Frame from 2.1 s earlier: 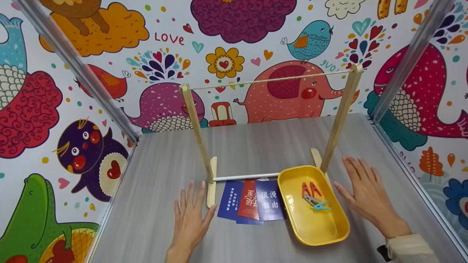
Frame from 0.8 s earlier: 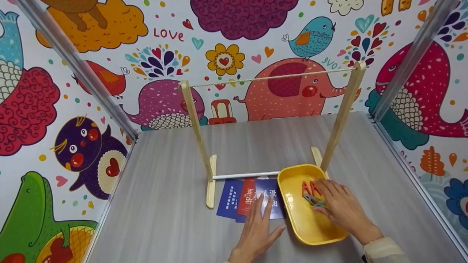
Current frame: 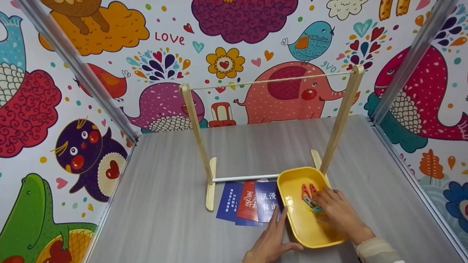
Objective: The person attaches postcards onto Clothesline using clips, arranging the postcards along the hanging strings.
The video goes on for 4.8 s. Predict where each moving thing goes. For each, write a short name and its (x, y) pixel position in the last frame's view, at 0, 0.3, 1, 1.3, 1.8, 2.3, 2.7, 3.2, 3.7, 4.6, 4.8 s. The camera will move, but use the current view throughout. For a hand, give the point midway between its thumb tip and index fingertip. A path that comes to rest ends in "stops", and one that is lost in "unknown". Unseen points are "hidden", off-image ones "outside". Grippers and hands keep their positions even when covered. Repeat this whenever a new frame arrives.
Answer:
light blue clothespin: (317, 208) (317, 208) (317, 208) (317, 208) (317, 208) (314, 209) (306, 206) (294, 206) (284, 207) (279, 212) (280, 213)
left hand: (295, 228) (299, 229) (301, 227) (301, 227) (299, 229) (288, 226) (269, 218) (266, 213) (266, 209) (263, 209) (262, 210)
right hand: (315, 212) (316, 213) (323, 209) (324, 210) (325, 213) (315, 210) (307, 209) (295, 208) (287, 211) (284, 216) (283, 216)

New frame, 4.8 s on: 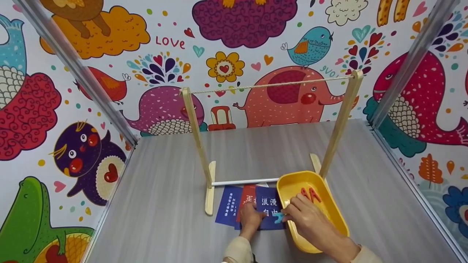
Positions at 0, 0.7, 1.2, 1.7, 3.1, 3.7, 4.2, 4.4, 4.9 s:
dark blue postcard with four large white characters: (270, 207) (262, 210) (254, 209) (244, 201) (227, 178) (225, 169) (223, 162) (223, 159) (221, 151)
light blue clothespin: (279, 217) (277, 214) (277, 199) (278, 184) (265, 162) (258, 148) (248, 138) (247, 132) (241, 118)
left hand: (262, 214) (252, 216) (245, 214) (234, 207) (218, 186) (215, 178) (214, 171) (213, 168) (212, 162)
right hand: (283, 220) (279, 216) (280, 201) (280, 187) (268, 166) (260, 150) (250, 138) (248, 130) (239, 114)

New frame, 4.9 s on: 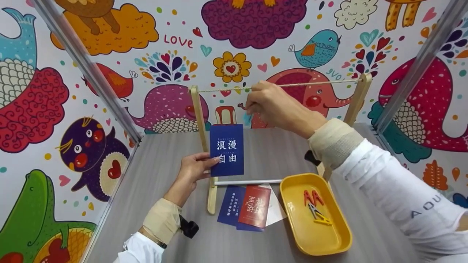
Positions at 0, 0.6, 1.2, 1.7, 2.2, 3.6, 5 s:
dark blue postcard with four large white characters: (227, 150) (222, 140) (222, 130) (219, 121) (219, 119) (219, 118) (224, 114)
light blue clothespin: (248, 118) (235, 103) (230, 88) (226, 83) (225, 84) (222, 90) (221, 86)
left hand: (217, 161) (212, 151) (211, 141) (208, 134) (208, 131) (209, 129) (220, 148)
right hand: (246, 114) (232, 99) (226, 82) (222, 75) (220, 77) (215, 82) (245, 100)

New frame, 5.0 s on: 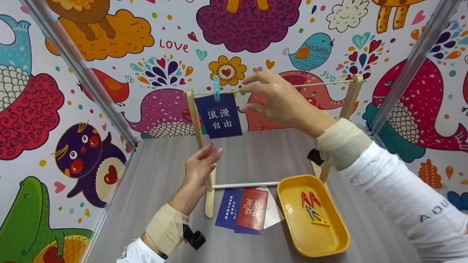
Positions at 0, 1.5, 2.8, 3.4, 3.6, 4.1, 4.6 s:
left hand: (217, 151) (258, 186) (281, 212) (289, 223) (290, 225) (291, 229) (293, 230)
right hand: (240, 103) (275, 173) (291, 200) (299, 208) (303, 211) (308, 219) (310, 224)

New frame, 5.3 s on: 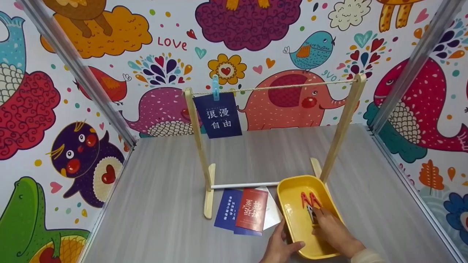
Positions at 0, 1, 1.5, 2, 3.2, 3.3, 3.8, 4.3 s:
yellow clothespin: hidden (312, 224) (313, 219) (311, 215) (297, 216) (296, 216) (292, 218) (289, 219)
left hand: (294, 232) (295, 233) (295, 233) (289, 231) (254, 218) (252, 217) (247, 217) (248, 219)
right hand: (313, 224) (315, 221) (316, 221) (316, 223) (295, 216) (295, 216) (292, 219) (292, 223)

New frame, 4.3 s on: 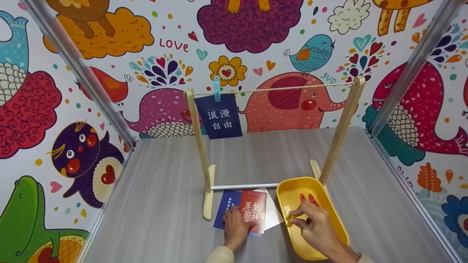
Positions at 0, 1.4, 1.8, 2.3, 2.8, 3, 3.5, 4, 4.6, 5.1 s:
red postcard with white characters: (252, 211) (251, 216) (254, 209) (253, 195) (251, 183) (250, 178) (246, 167) (247, 161) (245, 148) (242, 137)
yellow clothespin: (289, 220) (287, 218) (287, 207) (287, 195) (284, 181) (282, 176) (276, 170) (268, 153) (262, 130) (256, 113)
left hand: (247, 220) (240, 225) (243, 219) (244, 208) (242, 197) (240, 192) (236, 182) (237, 174) (236, 164) (234, 153)
right hand: (291, 224) (290, 220) (291, 208) (288, 196) (286, 183) (284, 177) (278, 170) (270, 152) (264, 126) (258, 109)

